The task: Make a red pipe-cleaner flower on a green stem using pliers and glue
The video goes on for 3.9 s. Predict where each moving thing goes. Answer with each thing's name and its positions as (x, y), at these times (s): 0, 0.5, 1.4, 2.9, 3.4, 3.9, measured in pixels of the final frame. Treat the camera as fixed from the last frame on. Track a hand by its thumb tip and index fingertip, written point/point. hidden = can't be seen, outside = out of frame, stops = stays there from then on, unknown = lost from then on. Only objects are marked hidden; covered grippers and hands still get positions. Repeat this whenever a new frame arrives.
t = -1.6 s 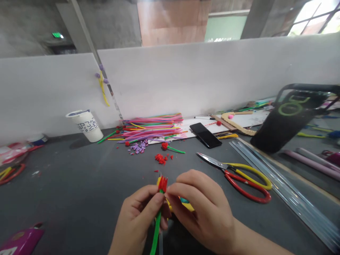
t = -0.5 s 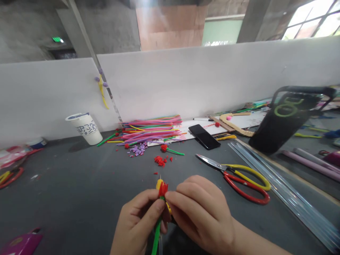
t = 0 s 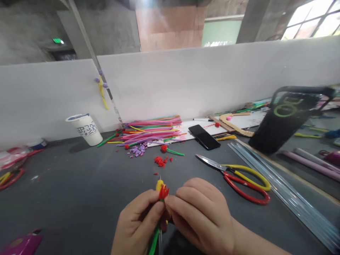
left hand: (167, 202)/(173, 202) (167, 204)/(172, 202) (167, 201)/(172, 199) (164, 199)/(167, 205) (164, 201)/(168, 205) (163, 201)/(166, 208)
right hand: (174, 211)/(167, 208) (175, 195)/(169, 192) (173, 197)/(167, 194) (171, 194)/(165, 190) (170, 195)/(164, 192) (171, 194)/(164, 193)

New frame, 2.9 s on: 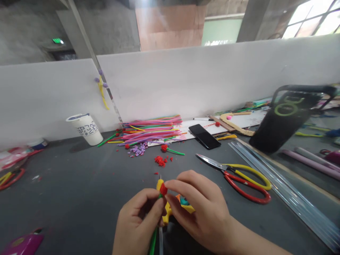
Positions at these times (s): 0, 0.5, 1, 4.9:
red pipe-cleaner flower on green stem: (159, 215) (158, 215) (159, 214) (147, 206)
yellow hot glue gun: (168, 208) (168, 208) (168, 208) (204, 212)
left hand: (165, 199)/(168, 204) (164, 200)/(168, 204) (164, 200)/(167, 207) (154, 183)/(157, 201)
right hand: (171, 193)/(166, 189) (171, 194)/(165, 191) (172, 193)/(165, 193) (193, 211)/(192, 224)

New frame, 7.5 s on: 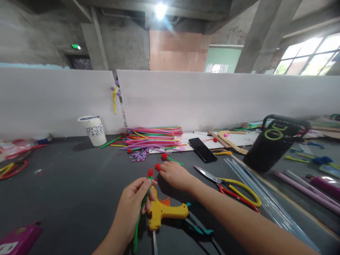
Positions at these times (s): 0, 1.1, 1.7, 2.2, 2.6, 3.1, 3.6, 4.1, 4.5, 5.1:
red pipe-cleaner flower on green stem: (143, 202) (144, 202) (144, 201) (150, 205) (155, 211) (159, 212) (168, 211) (166, 215) (168, 215) (169, 214)
small red pipe-cleaner piece: hidden hidden hidden hidden (169, 201) (175, 194) (177, 196) hidden hidden hidden
left hand: (153, 178)/(156, 185) (154, 179)/(157, 184) (153, 178)/(155, 183) (159, 183)/(164, 188) (164, 190)/(169, 196) (167, 193)/(170, 204) (175, 200)/(171, 224) (173, 201)/(172, 226) (174, 202)/(172, 228) (177, 208)/(175, 227)
right hand: (160, 181)/(158, 175) (167, 185)/(166, 179) (162, 191)/(158, 185) (163, 183)/(164, 191) (168, 194)/(170, 199) (177, 191)/(178, 195) (180, 193)/(181, 200) (185, 203)/(183, 205) (183, 207)/(179, 208) (184, 209)/(180, 213)

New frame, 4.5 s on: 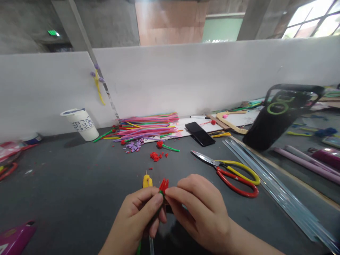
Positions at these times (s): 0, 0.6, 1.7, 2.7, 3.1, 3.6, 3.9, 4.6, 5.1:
left hand: (164, 192)/(163, 218) (167, 198)/(167, 217) (166, 195)/(169, 205) (164, 197)/(168, 206) (159, 202)/(169, 197) (165, 199)/(170, 200) (170, 202)/(172, 199) (168, 202)/(170, 214) (168, 200)/(170, 206)
right hand: (173, 197)/(168, 199) (173, 199)/(170, 204) (180, 200)/(172, 203) (178, 205)/(168, 202) (176, 201)/(174, 203) (176, 202)/(172, 203) (175, 203)/(171, 205) stops

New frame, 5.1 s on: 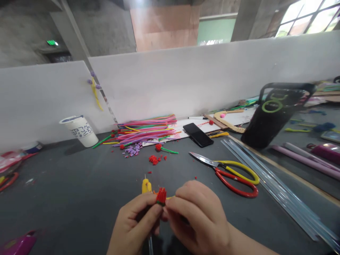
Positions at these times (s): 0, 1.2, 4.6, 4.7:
red pipe-cleaner flower on green stem: (157, 209) (148, 208) (135, 203) (135, 203)
yellow hot glue gun: (150, 194) (150, 194) (185, 207) (185, 207)
left hand: (165, 205)/(167, 211) (151, 197)/(159, 204) (139, 179)/(140, 196) (139, 179)/(140, 198)
right hand: (171, 206)/(168, 211) (172, 191)/(164, 187) (172, 209)/(177, 226) (173, 206)/(178, 223)

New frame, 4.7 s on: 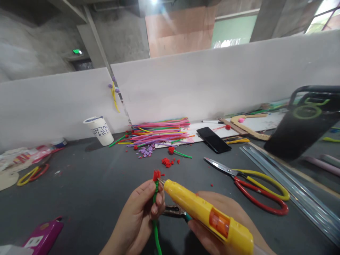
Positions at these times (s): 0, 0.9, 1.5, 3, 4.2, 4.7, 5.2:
red pipe-cleaner flower on green stem: (155, 204) (154, 204) (141, 192) (151, 201) (157, 206) (158, 207) (162, 212)
yellow hot glue gun: (208, 215) (207, 217) (199, 205) (165, 216) stops
small red pipe-cleaner piece: hidden hidden hidden (174, 168) (164, 181) hidden hidden
left hand: (158, 181)/(159, 200) (158, 181)/(158, 199) (147, 171)/(150, 176) (160, 178)/(163, 182) (165, 185)/(171, 190) (165, 189)/(169, 201) (170, 194)/(173, 204)
right hand: (194, 213)/(199, 231) (190, 216)/(203, 232) (188, 208)/(199, 221) (171, 170)/(171, 168) (169, 180)/(169, 185) (173, 182)/(170, 184) (176, 189)/(172, 190)

